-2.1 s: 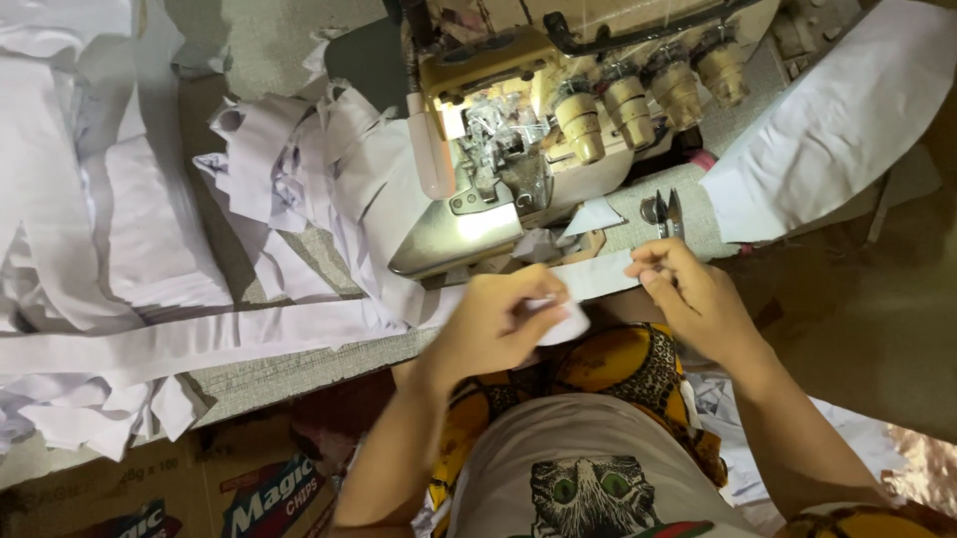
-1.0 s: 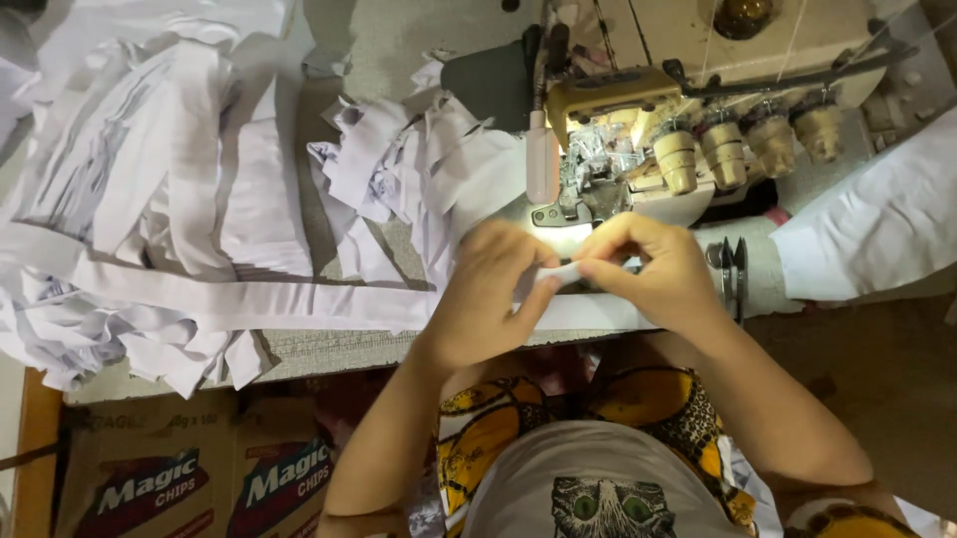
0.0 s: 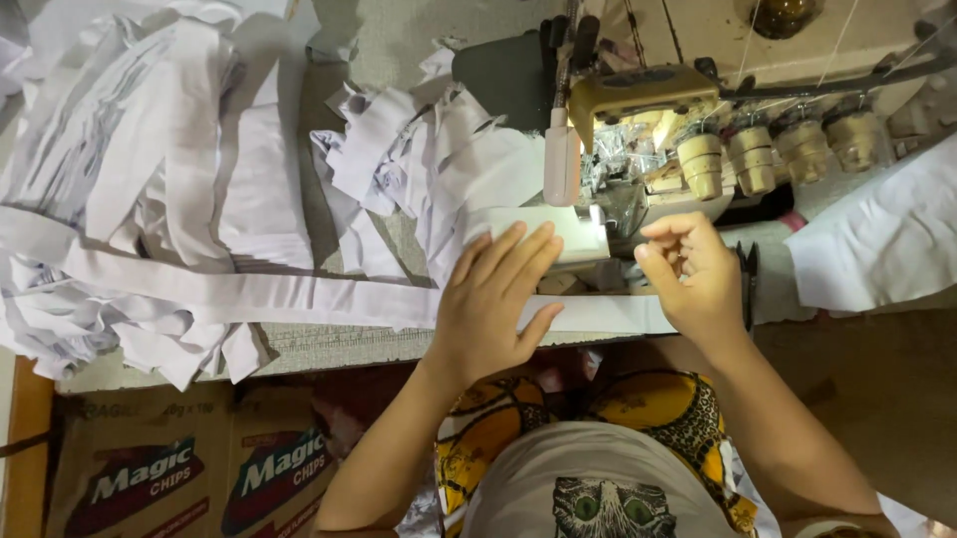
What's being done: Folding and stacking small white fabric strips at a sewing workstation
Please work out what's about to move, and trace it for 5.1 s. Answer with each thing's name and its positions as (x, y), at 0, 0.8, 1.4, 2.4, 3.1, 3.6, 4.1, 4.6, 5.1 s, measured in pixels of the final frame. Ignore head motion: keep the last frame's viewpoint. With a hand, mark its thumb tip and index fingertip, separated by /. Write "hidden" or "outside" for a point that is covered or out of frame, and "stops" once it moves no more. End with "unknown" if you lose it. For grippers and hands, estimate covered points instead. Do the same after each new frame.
white fabric strip: (598, 314) (579, 308) (689, 309) (630, 331) (598, 290) (551, 226) (552, 226) (555, 226) (565, 235)
left hand: (564, 306)/(560, 240) (682, 301)/(677, 286) (697, 327)/(679, 320) (623, 330)/(632, 336) (561, 295)/(557, 287) (539, 229)/(524, 226) (534, 230)/(523, 222) (532, 234)/(527, 197) (544, 257)/(563, 218)
right hand: (646, 246)/(651, 233) (741, 311)/(745, 295) (702, 329)/(712, 305) (705, 301)/(693, 285) (633, 288)/(637, 290) (605, 218)/(608, 196) (627, 210)/(613, 200) (605, 235)/(623, 224) (607, 243)/(615, 206)

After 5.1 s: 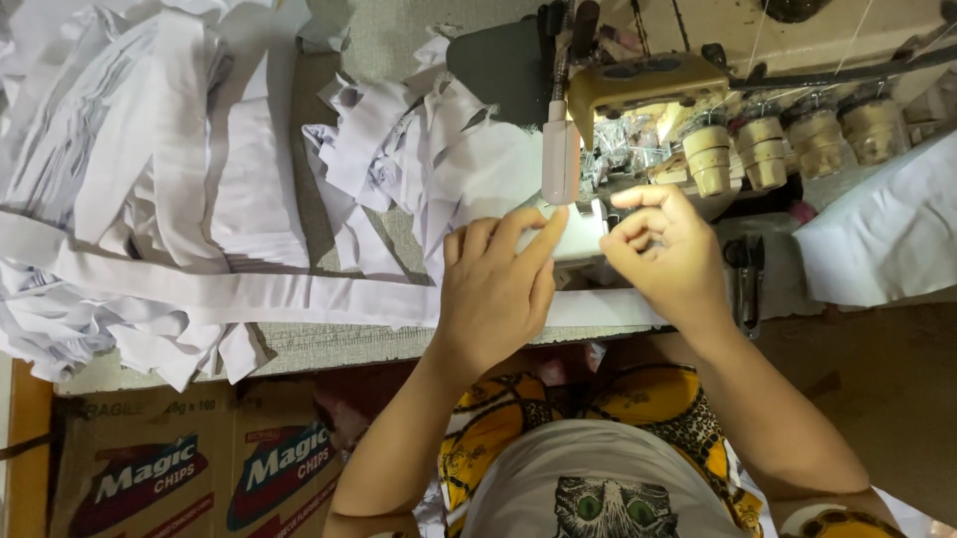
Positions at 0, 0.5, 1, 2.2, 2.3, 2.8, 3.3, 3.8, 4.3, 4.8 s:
white fabric strip: (565, 235) (558, 230) (508, 167) (504, 209) (504, 209) (504, 209) (504, 209) (504, 209) hidden hidden
white fabric strip: (591, 308) (591, 308) (591, 308) (689, 313) (688, 318) (687, 327) (688, 326) (606, 326) (563, 242) (535, 232)
left hand: (544, 258)/(563, 217) (546, 258)/(553, 205) (557, 231)/(514, 163) (670, 314)/(666, 306) (672, 316)/(669, 303) (661, 312)/(669, 322) (661, 321)/(668, 327) (597, 312)/(585, 310) (562, 239)/(552, 234) (598, 275)/(575, 215)
right hand: (609, 241)/(617, 202) (606, 226)/(635, 242) (675, 266)/(685, 257) (703, 328)/(715, 297) (703, 328)/(713, 296) (696, 319)/(704, 293) (702, 310)/(720, 295) (699, 290)/(692, 278) (675, 286)/(681, 258) (683, 284)/(686, 261)

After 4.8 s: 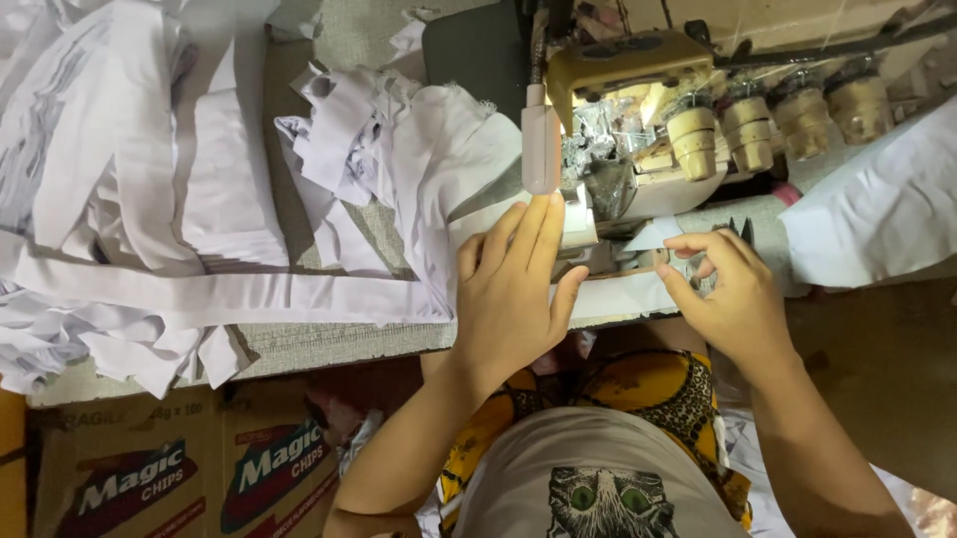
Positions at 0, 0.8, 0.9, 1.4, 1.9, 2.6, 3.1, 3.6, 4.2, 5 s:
white fabric strip: (613, 297) (669, 295) (669, 299) (667, 321) (664, 324) (636, 303) (619, 295) (567, 276) (555, 290) (516, 224)
left hand: (582, 263)/(557, 203) (659, 311)/(670, 275) (652, 309)/(658, 286) (649, 314)/(642, 312) (639, 304)/(639, 313) (610, 294)/(599, 293) (589, 301)/(594, 251) (529, 297)/(529, 256) (503, 300)/(536, 293) (521, 223)/(503, 218)
right hand: (668, 269)/(670, 247) (675, 307)/(691, 288) (683, 321)/(696, 283) (682, 311)/(687, 282) (680, 305)/(683, 285) (706, 281)/(676, 296) (649, 268)/(661, 286) (625, 267)/(633, 277) (635, 287)/(630, 303) (588, 217)/(593, 226)

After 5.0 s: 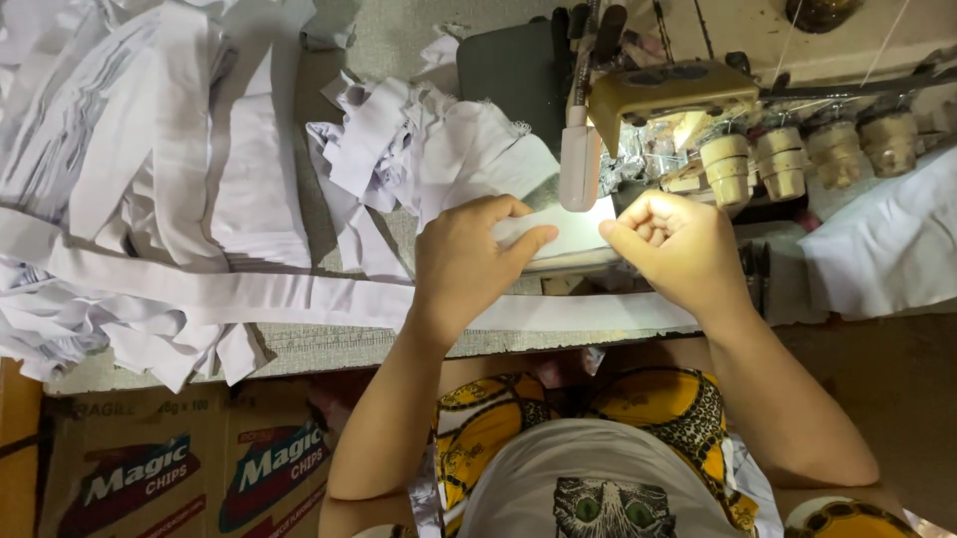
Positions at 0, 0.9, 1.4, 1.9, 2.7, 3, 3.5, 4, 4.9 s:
white fabric strip: (561, 232) (565, 240) (564, 250) (562, 249) (561, 249) (549, 238) (580, 236) (578, 235) (513, 179)
left hand: (549, 233)/(530, 227) (548, 238)/(520, 232) (538, 246)/(516, 245) (532, 249)/(515, 240) (520, 259)/(544, 268) (558, 285)/(595, 256) (588, 275)/(582, 216) (577, 265)/(573, 210) (560, 254)/(548, 242)
right hand: (611, 230)/(617, 239) (611, 241)/(638, 254) (612, 251)/(642, 248) (607, 254)/(606, 229) (608, 254)/(607, 231) (606, 254)/(608, 224) (602, 219)/(645, 253) (608, 215)/(644, 253) (724, 281)/(723, 275)

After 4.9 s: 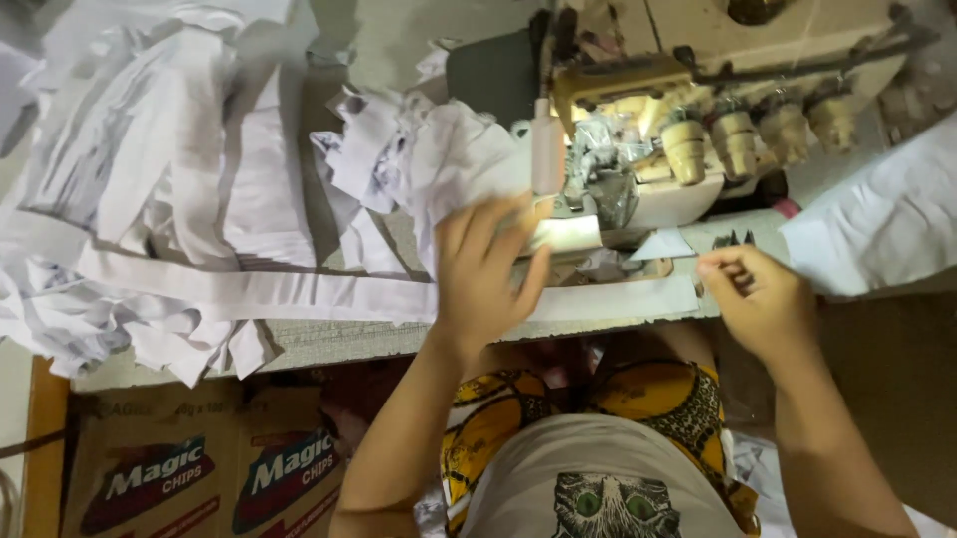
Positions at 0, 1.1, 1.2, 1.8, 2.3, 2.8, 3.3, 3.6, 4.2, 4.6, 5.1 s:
white fabric strip: (606, 302) (578, 235) (567, 230) (555, 226) (531, 216) stops
tangled bunch of white strips: (135, 320) (135, 320) (135, 320) (135, 320) (135, 320) (135, 320) (135, 320) (97, 326) (110, 337) (99, 294) (199, 257)
left hand: (542, 243)/(532, 232) (549, 273)/(557, 249) (556, 279)/(560, 229) (555, 287)/(550, 222) (272, 347)/(278, 291) (285, 328)/(298, 279) (253, 328)/(253, 300) (202, 372)/(228, 309) (194, 338)/(200, 312) outside (87, 133)/(132, 96)
right hand: (708, 270)/(707, 265) (588, 233)/(607, 212) (607, 238)/(620, 219) (623, 265)/(628, 259) (627, 270)/(632, 272) (625, 270)/(629, 271) (630, 268)/(635, 268) (629, 267)/(637, 266) (633, 270)/(637, 269) stops

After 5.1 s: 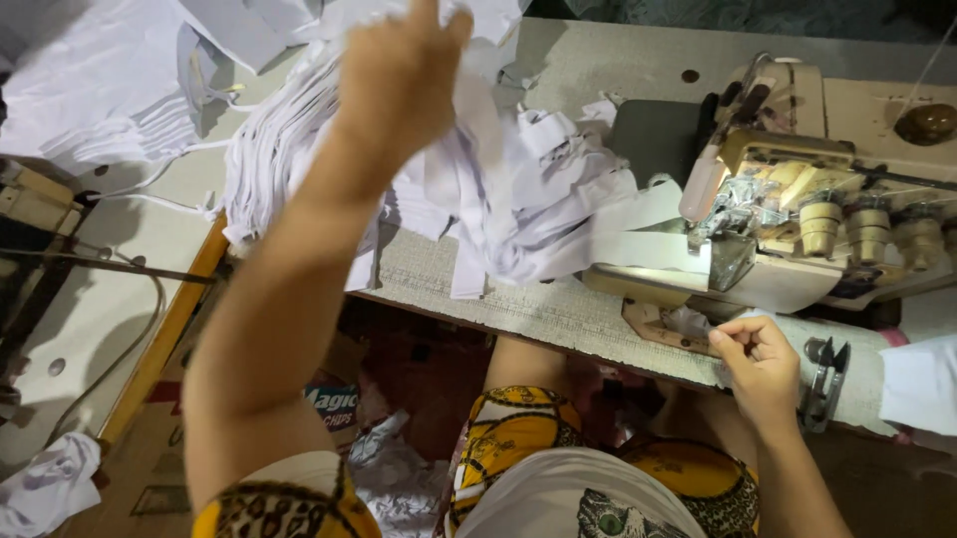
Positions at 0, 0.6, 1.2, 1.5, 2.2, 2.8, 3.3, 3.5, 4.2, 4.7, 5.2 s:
tangled bunch of white strips: (441, 157) (492, 156) (518, 134) stops
bundle of long white strips: (378, 90) (378, 90) (378, 90) (356, 118) (327, 88) (450, 170) (575, 171) (582, 173) (624, 233) (638, 243) (637, 248)
left hand: (400, 60)/(436, 46) (505, 207)/(516, 171) (478, 58)/(431, 4) (459, 53)/(423, 16) outside (462, 94)/(472, 80) (620, 56)/(596, 30) (599, 123)/(602, 43) (650, 152)/(642, 66) (642, 143)/(655, 96) (666, 136)/(668, 114)
right hand: (718, 332)/(722, 334) (717, 331)/(718, 332) (720, 327)/(722, 329) (721, 325)/(722, 327) (718, 323)/(719, 324) (554, 341)/(576, 255) (582, 303)/(595, 235) (586, 304)/(598, 237) (655, 163)/(736, 87) (697, 133)/(711, 99) (696, 132)/(705, 113)

